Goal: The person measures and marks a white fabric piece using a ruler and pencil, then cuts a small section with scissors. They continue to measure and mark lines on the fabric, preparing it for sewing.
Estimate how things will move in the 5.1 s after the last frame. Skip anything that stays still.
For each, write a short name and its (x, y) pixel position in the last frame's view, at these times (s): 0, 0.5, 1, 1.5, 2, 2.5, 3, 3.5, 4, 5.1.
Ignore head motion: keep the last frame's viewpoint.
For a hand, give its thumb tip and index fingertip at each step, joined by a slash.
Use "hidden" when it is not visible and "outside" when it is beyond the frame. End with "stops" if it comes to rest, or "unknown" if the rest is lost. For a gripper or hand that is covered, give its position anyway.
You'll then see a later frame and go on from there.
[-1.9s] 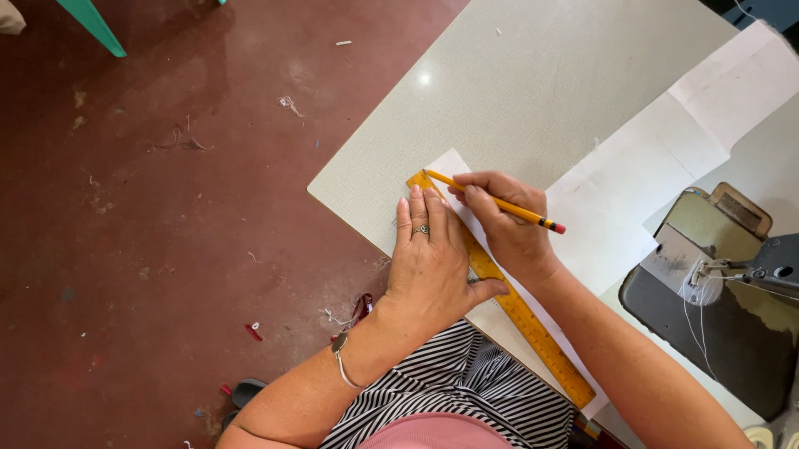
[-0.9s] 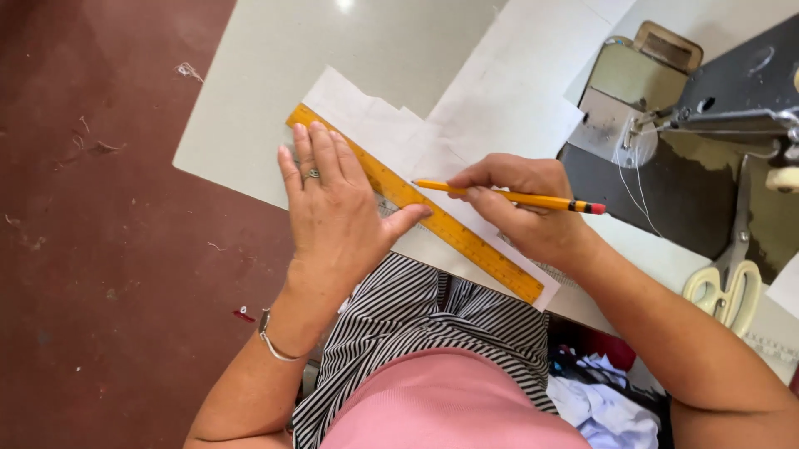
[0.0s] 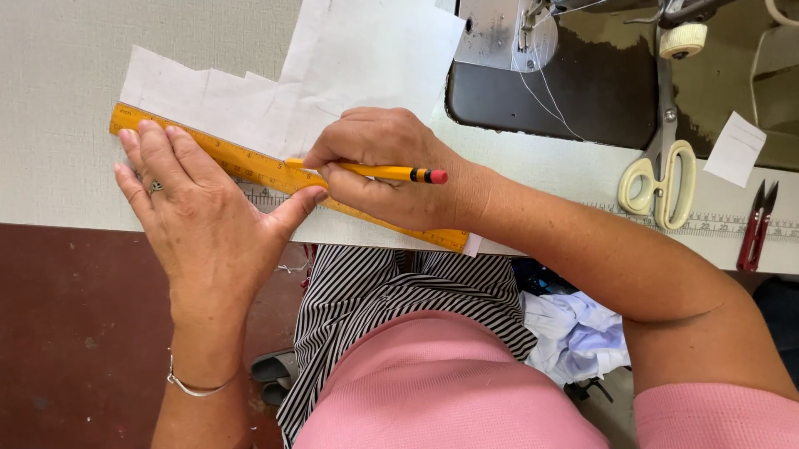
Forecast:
yellow ruler: (290, 178) (289, 178) (302, 183) (317, 186) (316, 185) (291, 183) (293, 180) (289, 180) (289, 180) (297, 185)
yellow pencil with red eraser: (365, 170) (362, 179) (510, 231) (510, 224) (509, 225) (502, 229) (518, 240) (536, 243) (536, 241) (559, 261)
left hand: (330, 186)/(165, 128) (327, 186)/(168, 127) (332, 187)/(167, 124) (344, 187)/(170, 126) (350, 190)/(175, 128) (336, 192)/(180, 122) stops
right hand: (330, 166)/(319, 168) (327, 177)/(326, 180) (461, 216)/(439, 222) (457, 220)/(440, 224) (456, 220)/(440, 224) (460, 218)/(442, 224) (470, 225)/(456, 231) (489, 228)/(471, 232) (489, 226)/(470, 232) (513, 246)/(497, 246)

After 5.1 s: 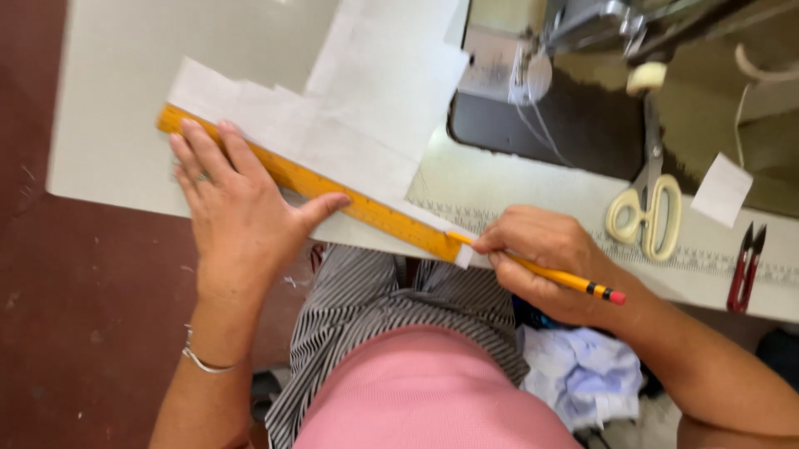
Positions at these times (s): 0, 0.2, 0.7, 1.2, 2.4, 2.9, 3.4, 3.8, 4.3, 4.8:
yellow ruler: (311, 186) (324, 192) (333, 194) (324, 197) (318, 188) (317, 187) (316, 187) (315, 186) (316, 185) (330, 190)
yellow pencil with red eraser: (536, 267) (534, 262) (528, 256) (537, 268) (539, 260) (542, 268) (549, 272) (548, 272) (548, 273) (580, 284)
left hand: (350, 197)/(216, 122) (352, 197)/(220, 125) (360, 200)/(229, 127) (356, 203)/(237, 136) (362, 200)/(245, 135) stops
right hand: (495, 251)/(481, 251) (494, 251)/(481, 255) (494, 245)/(478, 253) (490, 253)/(477, 254) (495, 247)/(482, 251) (498, 250)/(486, 252) (500, 253)/(488, 255) (501, 252)/(488, 256) (503, 254)/(491, 257) (553, 271)/(551, 291)

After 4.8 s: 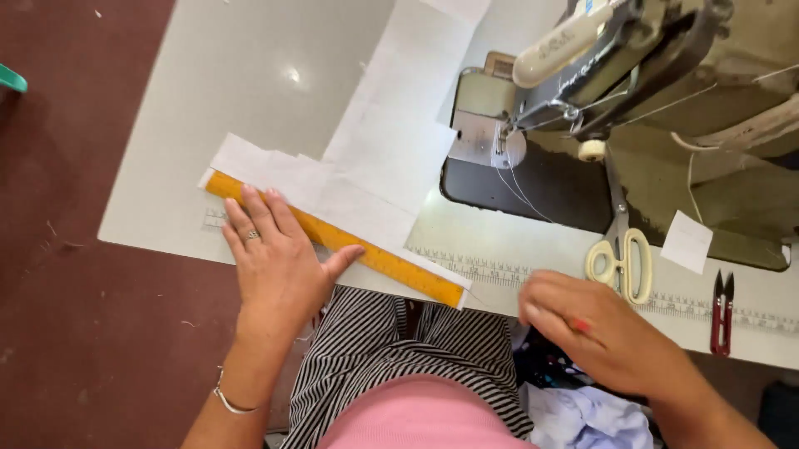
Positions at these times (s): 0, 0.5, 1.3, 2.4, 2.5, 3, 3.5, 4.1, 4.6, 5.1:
yellow ruler: (335, 239) (333, 241) (420, 212) (502, 238) (503, 241) (506, 250) (503, 246) (505, 237) (494, 231) (469, 254)
yellow pencil with red eraser: (556, 318) (489, 302) (513, 278) (565, 340) (565, 339) (569, 374) (565, 368) (573, 360) (574, 344) (571, 363)
large white fabric pattern piece: (385, 140) (385, 140) (378, 153) (361, 159) (361, 158) (319, 169) (323, 167) (318, 166) (338, 151) (347, 142)
left hand: (362, 248)/(266, 191) (361, 246)/(263, 191) (351, 240)/(289, 190) (435, 261)/(430, 200) (439, 266)/(434, 199) (419, 255)/(393, 187) (448, 293)/(439, 245) (438, 325)/(423, 272) (441, 311)/(415, 250) (416, 308)/(400, 258)
right hand: (530, 306)/(532, 326) (461, 304)/(464, 288) (477, 308)/(479, 305) (526, 338)/(529, 309) (527, 339)/(530, 311) (529, 361)/(538, 314) (531, 353)/(536, 310) (535, 352)/(541, 308) (534, 348)/(537, 308) (533, 355)/(531, 322)

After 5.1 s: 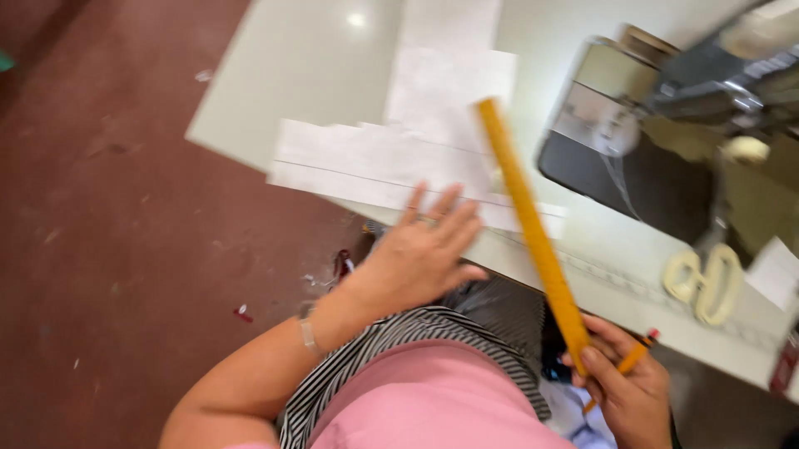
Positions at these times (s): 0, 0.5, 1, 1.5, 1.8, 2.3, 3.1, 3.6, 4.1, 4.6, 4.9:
yellow ruler: (534, 237) (483, 250) (464, 258) (470, 256) (479, 249) (475, 249) (479, 250) (472, 246) (532, 223) (546, 251) (529, 250)
yellow pencil with red eraser: (622, 369) (611, 362) (609, 360) (618, 360) (655, 339) (603, 272) (648, 298) (557, 327) (583, 327) (573, 373) (554, 363)
large white fabric pattern piece: (447, 90) (437, 97) (437, 97) (437, 97) (437, 97) (437, 97) (437, 97) (437, 97) (443, 89) (399, 103) (393, 105)
left hand: (485, 277)/(479, 223) (415, 210)/(409, 214) (455, 252)/(470, 244) (456, 245)/(475, 240) (456, 243)/(474, 239) (462, 247)/(474, 240) (464, 247)/(476, 240) (465, 245)/(476, 240) (430, 219)/(430, 183) (467, 234)/(452, 189) (474, 233)/(456, 194)
right hand: (582, 352)/(584, 319) (570, 354)/(566, 324) (570, 344)/(562, 323) (593, 343)/(584, 322) (657, 321)/(641, 320) (581, 251)/(549, 261) (631, 273)/(602, 298) (548, 307)/(535, 274) (561, 313)/(567, 272) (541, 344)/(567, 295) (535, 342)/(554, 296)

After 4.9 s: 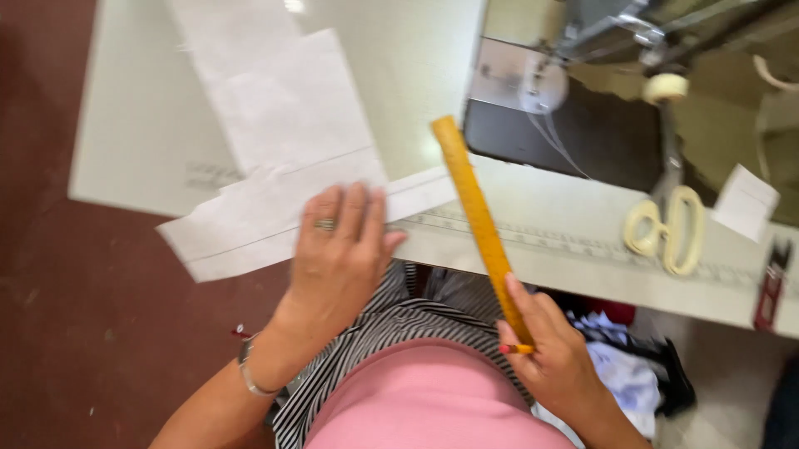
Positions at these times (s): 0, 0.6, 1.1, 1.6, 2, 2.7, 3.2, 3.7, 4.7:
yellow ruler: (482, 233) (522, 214) (524, 214) (542, 227) (502, 268) (445, 288) (515, 263) (538, 206) (544, 153)
yellow pencil with red eraser: (524, 349) (554, 331) (555, 325) (569, 343) (569, 375) (549, 354) (592, 364) (582, 307) (582, 258)
large white fabric pattern piece: (295, 110) (343, 73) (343, 67) (331, 95) (370, 37) (350, 43) (311, 37) (322, 104) (323, 188)
left hand: (410, 233)/(382, 195) (452, 220)/(425, 165) (450, 210)/(424, 159) (446, 177)/(460, 126) (483, 102)/(498, 58) (353, 195)/(362, 188) (374, 214)/(382, 197) (460, 269)/(454, 222) (477, 254)/(462, 177)
right hand: (504, 329)/(513, 279) (524, 306)/(540, 264) (527, 300)/(546, 257) (539, 319)/(563, 270) (540, 350)/(537, 299) (514, 348)/(491, 318) (552, 345)/(553, 297) (550, 297)/(572, 241) (569, 247)/(582, 215)

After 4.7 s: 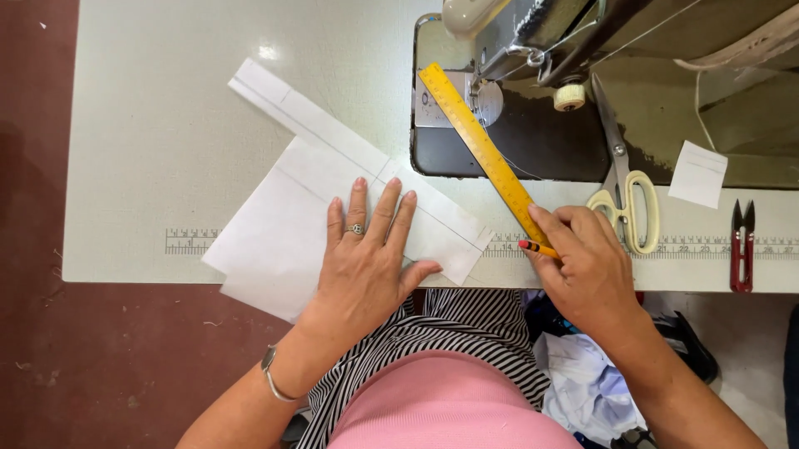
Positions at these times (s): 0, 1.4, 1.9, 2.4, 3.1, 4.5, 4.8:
yellow ruler: (489, 158) (477, 144) (497, 183) (497, 183) (472, 173) (462, 240) (424, 257)
yellow pencil with red eraser: (544, 251) (515, 233) outside (570, 355) (527, 259) (517, 343) (480, 356)
large white fabric pattern piece: (285, 231) (320, 238) (323, 235) (299, 213) (299, 230) (282, 278) (294, 288)
left hand: (440, 266)/(411, 197) (407, 190)/(401, 186) (384, 178)/(374, 166) (343, 153)/(338, 132) (361, 179)/(345, 112) (353, 248)/(318, 224) (342, 247)/(331, 227)
right hand: (530, 242)/(535, 210) (488, 226)/(484, 230) (501, 329)/(458, 278) outside (497, 268)/(509, 261) (502, 327)/(489, 272) (483, 346)/(454, 289)

